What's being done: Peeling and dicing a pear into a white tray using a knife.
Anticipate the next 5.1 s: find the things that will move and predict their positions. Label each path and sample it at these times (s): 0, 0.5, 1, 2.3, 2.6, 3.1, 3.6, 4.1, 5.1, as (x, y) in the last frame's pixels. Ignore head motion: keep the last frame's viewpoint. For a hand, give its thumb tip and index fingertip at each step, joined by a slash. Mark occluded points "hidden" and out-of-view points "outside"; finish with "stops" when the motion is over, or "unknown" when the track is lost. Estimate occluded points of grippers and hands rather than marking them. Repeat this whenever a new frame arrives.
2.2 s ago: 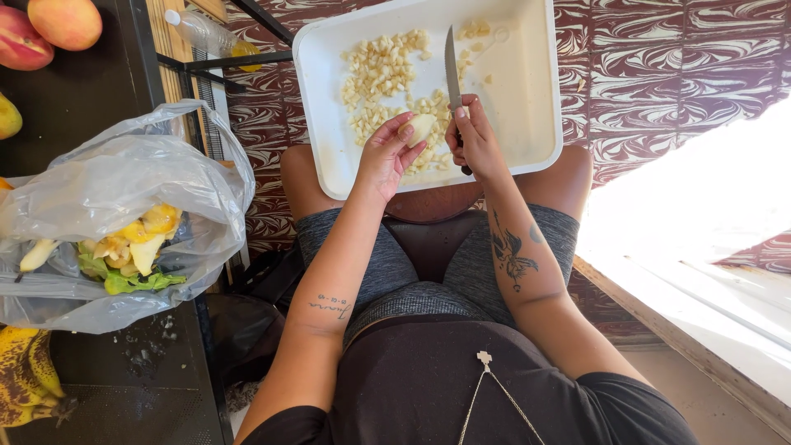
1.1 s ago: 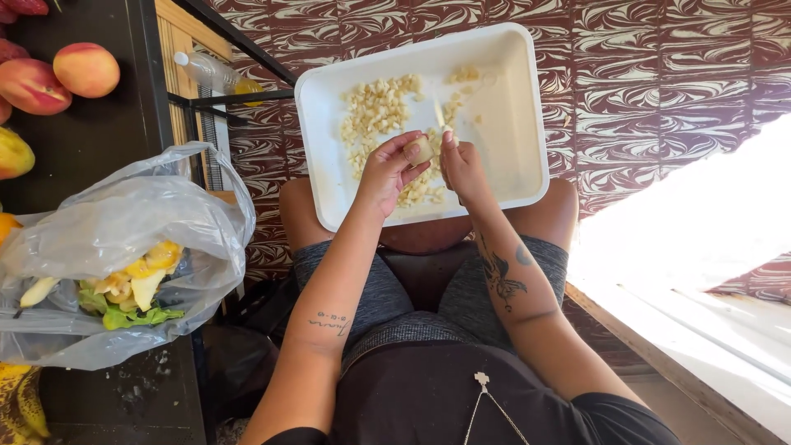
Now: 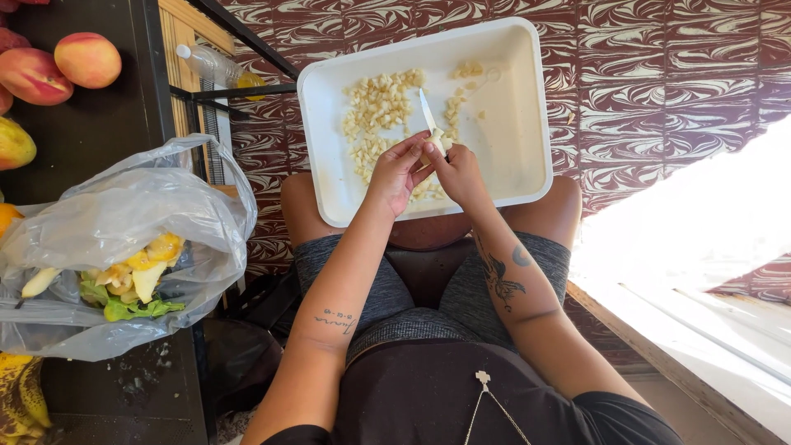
black-handled knife: (433, 126) (425, 133) (444, 117) (433, 131) (437, 126) (436, 127) (436, 130) (427, 129) (451, 130)
left hand: (424, 141)/(427, 133) (418, 141)/(419, 133) (407, 138)/(412, 131) (416, 141)/(421, 136) (433, 153)/(427, 131) (433, 152)/(426, 132) (429, 146)/(428, 135) (428, 144)/(426, 135) (422, 147)/(425, 141)
right hand: (430, 146)/(429, 172) (431, 145)/(426, 171) (449, 132)/(452, 142) (427, 148)/(440, 172) (440, 138)/(429, 169) (434, 142)/(430, 166) (433, 142)/(429, 171) (435, 143)/(433, 176) (436, 142)/(431, 136)

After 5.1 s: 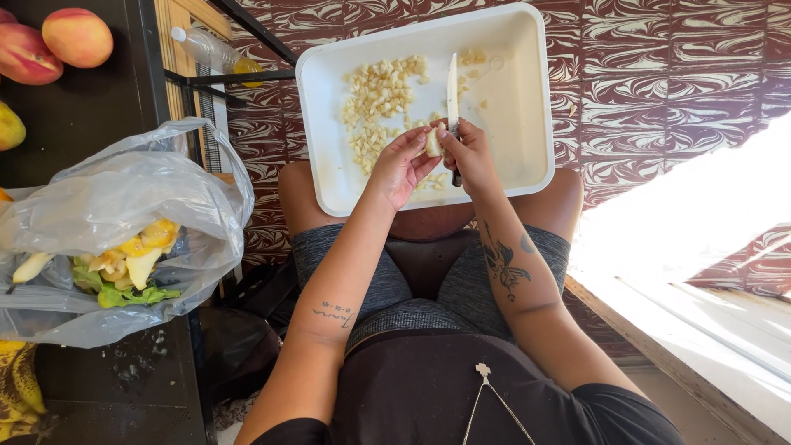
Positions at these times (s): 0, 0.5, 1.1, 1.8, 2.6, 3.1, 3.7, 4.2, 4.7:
black-handled knife: (454, 117) (458, 111) (435, 119) (427, 120) (416, 128) (430, 121) (459, 118) (462, 139) (444, 147)
peeled pear piece: (434, 142) (431, 139) (434, 133) (431, 134) (426, 135) (422, 134) (400, 139) hidden hidden
left hand: (424, 135)/(427, 129) (420, 133)/(423, 126) (421, 131)/(425, 123) (420, 131)/(423, 125) (417, 135)/(420, 130) (419, 137)/(417, 131) (415, 143)/(408, 124) (409, 149)/(409, 125) (376, 202)/(378, 180)
right hand: (438, 129)/(434, 124) (446, 123)/(451, 123) (424, 140)/(443, 159) (427, 138)/(442, 164) (426, 139)/(430, 173) (430, 132)/(443, 158) (447, 135)/(452, 136) (461, 158)/(465, 163) (444, 165)/(450, 151)

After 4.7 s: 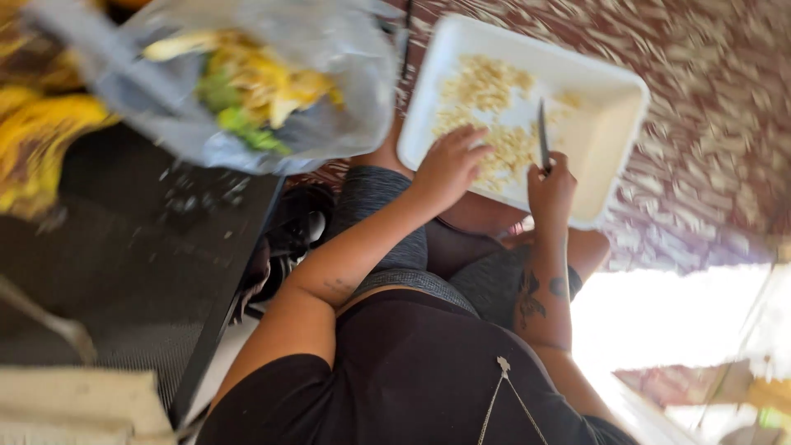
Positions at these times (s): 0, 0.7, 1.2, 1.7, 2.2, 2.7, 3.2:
black-handled knife: (545, 153) (378, 12) outside outside outside (389, 16) hidden
translucent plastic bag of fruit peels: (241, 74) (269, 83) (225, 30) outside (239, 62) (215, 85) (186, 75)
left hand: (476, 168)/(495, 149) (121, 67)/(73, 73) unknown
right hand: (537, 167)/(547, 159) (342, 80)/(364, 18) outside outside outside outside unknown

